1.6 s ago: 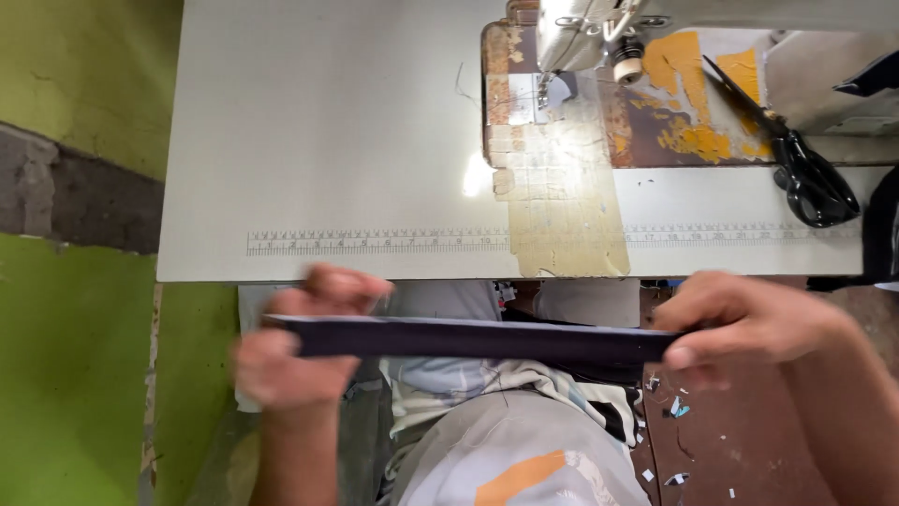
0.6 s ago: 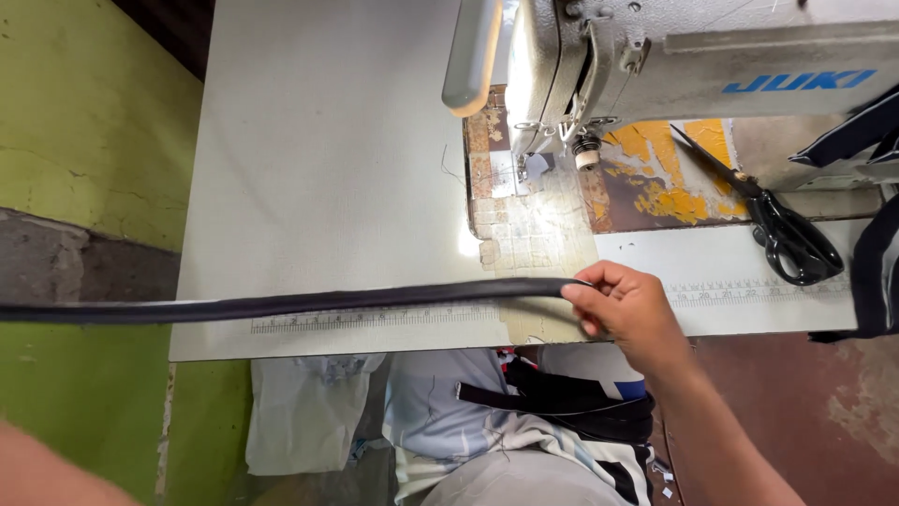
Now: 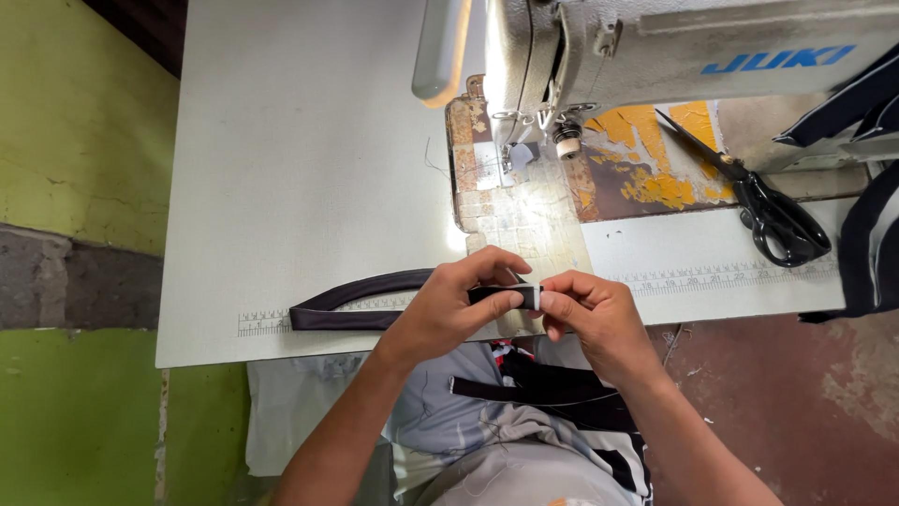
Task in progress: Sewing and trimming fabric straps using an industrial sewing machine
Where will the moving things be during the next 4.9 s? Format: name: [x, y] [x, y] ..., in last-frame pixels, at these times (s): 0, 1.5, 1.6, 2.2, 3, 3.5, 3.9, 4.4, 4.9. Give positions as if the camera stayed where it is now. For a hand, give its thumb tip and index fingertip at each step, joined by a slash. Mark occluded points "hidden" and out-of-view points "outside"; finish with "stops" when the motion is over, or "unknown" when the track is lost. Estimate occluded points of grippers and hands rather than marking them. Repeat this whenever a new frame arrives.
dark navy fabric strap: [377, 302] [401, 275] [384, 268] [373, 272] [395, 248] [511, 192] [340, 276] [346, 283] [347, 283]
left hand: [521, 295]/[530, 267] [248, 303]/[243, 327] [242, 288]/[226, 302] [492, 260]/[493, 251] [485, 195]/[481, 205] [487, 200]/[503, 201] [486, 202]/[509, 199] [487, 200]/[505, 191] [485, 197]/[502, 186]
right hand: [539, 295]/[534, 297] [566, 249]/[560, 258] [533, 251]/[530, 261] [521, 258]/[519, 263] [534, 192]/[534, 200] [532, 186]/[541, 189] [527, 177]/[541, 189] [506, 171]/[531, 175] [510, 155]/[532, 151]

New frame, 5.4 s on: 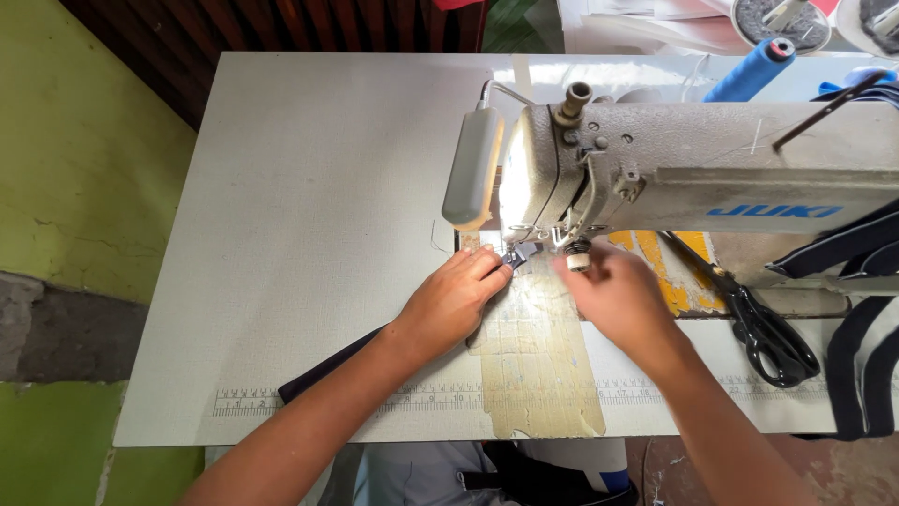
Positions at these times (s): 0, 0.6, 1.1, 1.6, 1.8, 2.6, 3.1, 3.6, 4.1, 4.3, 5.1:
dark navy fabric strap: [347, 353] [341, 353] [344, 346] [340, 352] [335, 355] [329, 360] [324, 348] [323, 349] [301, 355] [398, 320] [363, 326]
black-handled scissors: [746, 309] [746, 309] [746, 309] [746, 309] [746, 309] [746, 309] [746, 309] [746, 309] [746, 309] [746, 310] [602, 383]
left hand: [491, 283]/[507, 274] [475, 285]/[506, 276] [487, 293]/[510, 273] [483, 298]/[508, 276] [482, 299]/[508, 276] [479, 292]/[503, 271] [477, 276]/[503, 260] [475, 280]/[504, 263] [476, 268]/[499, 258] [473, 233]/[502, 217] [480, 215]/[477, 224]
right hand: [562, 274]/[581, 270] [808, 313]/[864, 276] [843, 327]/[814, 306] [839, 321]/[803, 310] [841, 321]/[806, 307] [840, 330]/[817, 308] [838, 327]/[816, 307] [822, 320]/[802, 309] [827, 330]/[838, 304] [781, 361]/[781, 323] [655, 419]/[614, 436]

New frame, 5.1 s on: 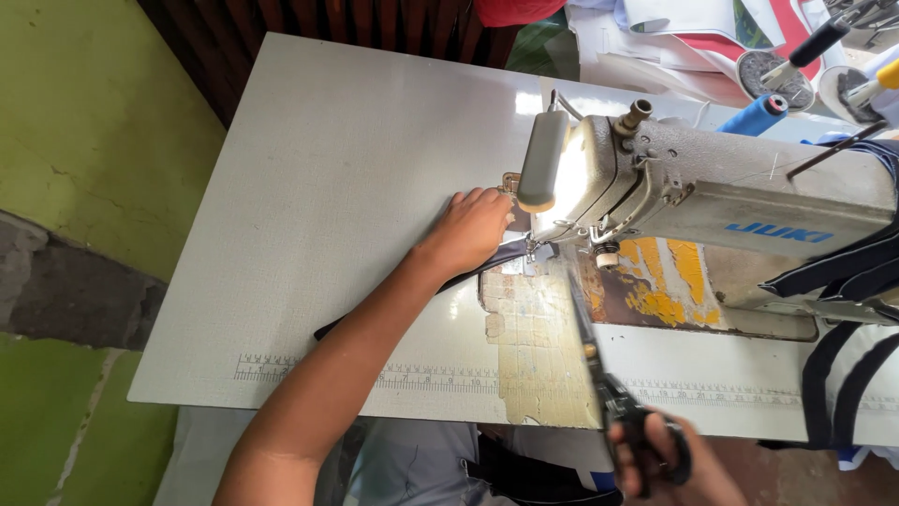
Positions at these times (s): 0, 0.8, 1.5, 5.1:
dark navy fabric strap: [457, 280] [457, 280] [481, 270] [425, 253]
black-handled scissors: [605, 382] [547, 361] [710, 314] [710, 313]
left hand: [505, 217]/[501, 225] [441, 183]/[444, 185] [369, 261]/[372, 250] [508, 234]/[509, 221]
right hand: [655, 415]/[612, 432] [561, 390]/[548, 419] [718, 355]/[731, 331] unknown

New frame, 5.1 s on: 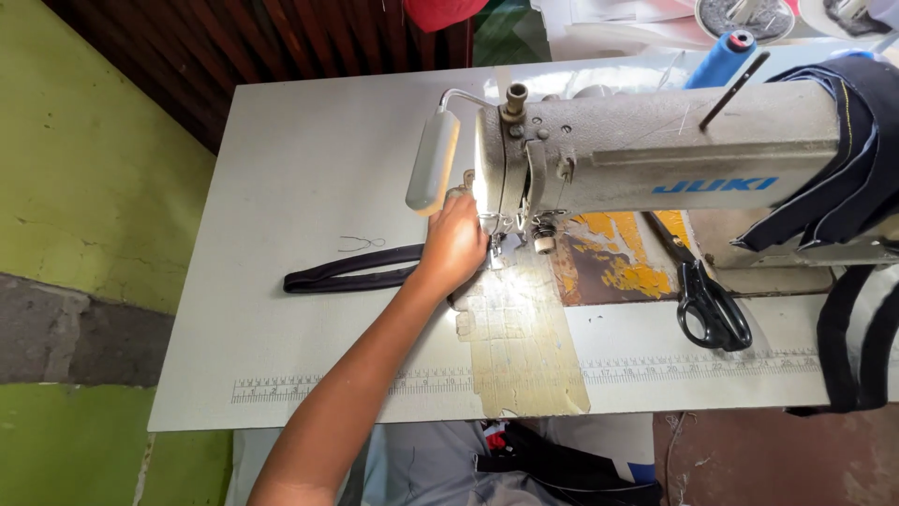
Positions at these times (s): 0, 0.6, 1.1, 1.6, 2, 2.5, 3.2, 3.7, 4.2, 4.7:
dark navy fabric strap: [379, 268] [343, 266] [318, 298] [328, 317] [326, 317] [326, 319] [336, 366] outside [508, 483] [493, 465]
black-handled scissors: [695, 282] [695, 282] [695, 282] [632, 361] [479, 371] [484, 366] [695, 293] stops
left hand: [479, 232]/[479, 219] [434, 205]/[425, 186] [397, 251]/[413, 242] [421, 290]/[421, 281] [425, 290]/[422, 280] [428, 294]/[418, 282] [445, 378]/[434, 384] outside [514, 483]/[514, 487] [506, 499]/[508, 468]

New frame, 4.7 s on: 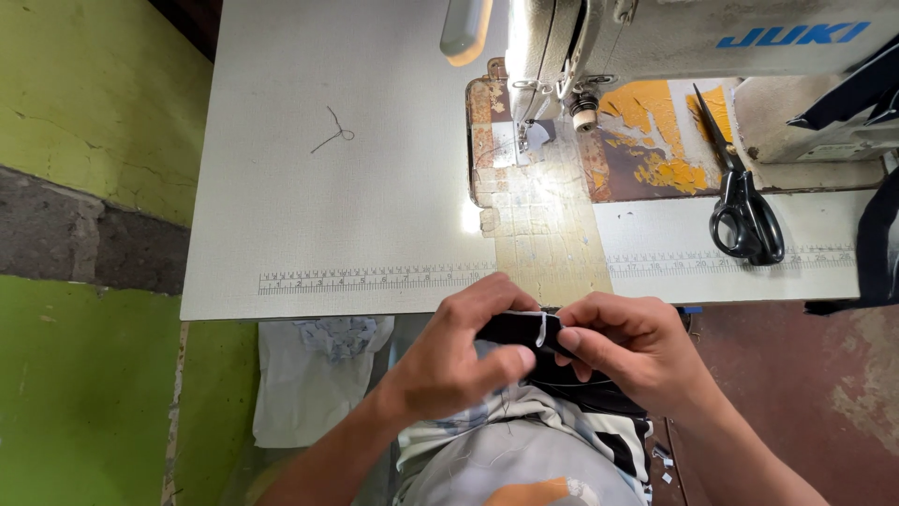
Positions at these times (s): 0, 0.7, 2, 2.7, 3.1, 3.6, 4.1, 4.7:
dark navy fabric strap: [517, 330] [474, 316] [411, 210] [416, 203] [405, 184] [401, 147] stops
left hand: [532, 351]/[533, 329] [487, 311]/[495, 318] [505, 261]/[512, 244] [518, 231]/[520, 224] [519, 206]/[518, 183] [513, 154]/[511, 126] [515, 152]/[513, 125] [513, 159]/[508, 161]
right hand: [565, 337]/[558, 342] [508, 316]/[505, 319] [568, 233]/[527, 231] [562, 242]/[534, 237] [567, 214]/[532, 209] [570, 169]/[528, 155] stops

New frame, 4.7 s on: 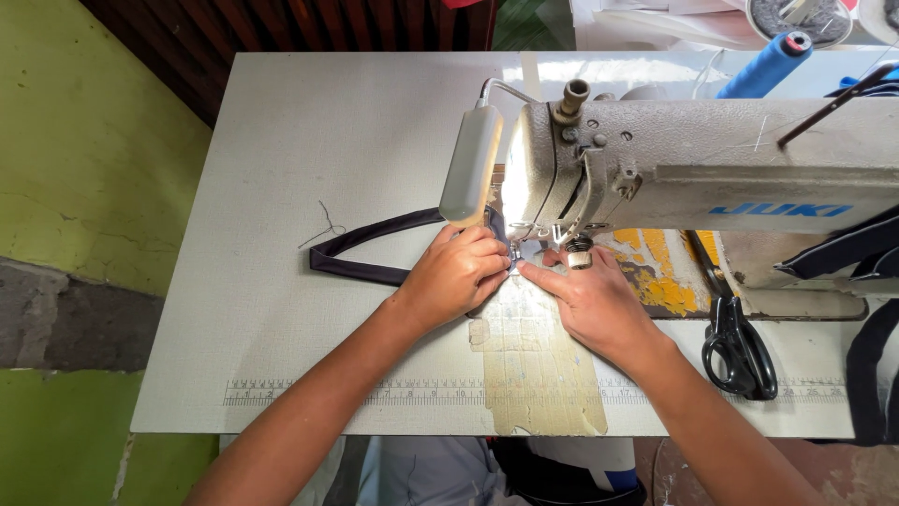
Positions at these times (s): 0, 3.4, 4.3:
dark navy fabric strap: [393, 249] [407, 247] [422, 273]
left hand: [505, 272]/[500, 272] [459, 293]/[455, 294] [491, 277]/[504, 260]
right hand: [564, 282]/[522, 268] [546, 335]/[537, 312] [517, 336]/[504, 324]

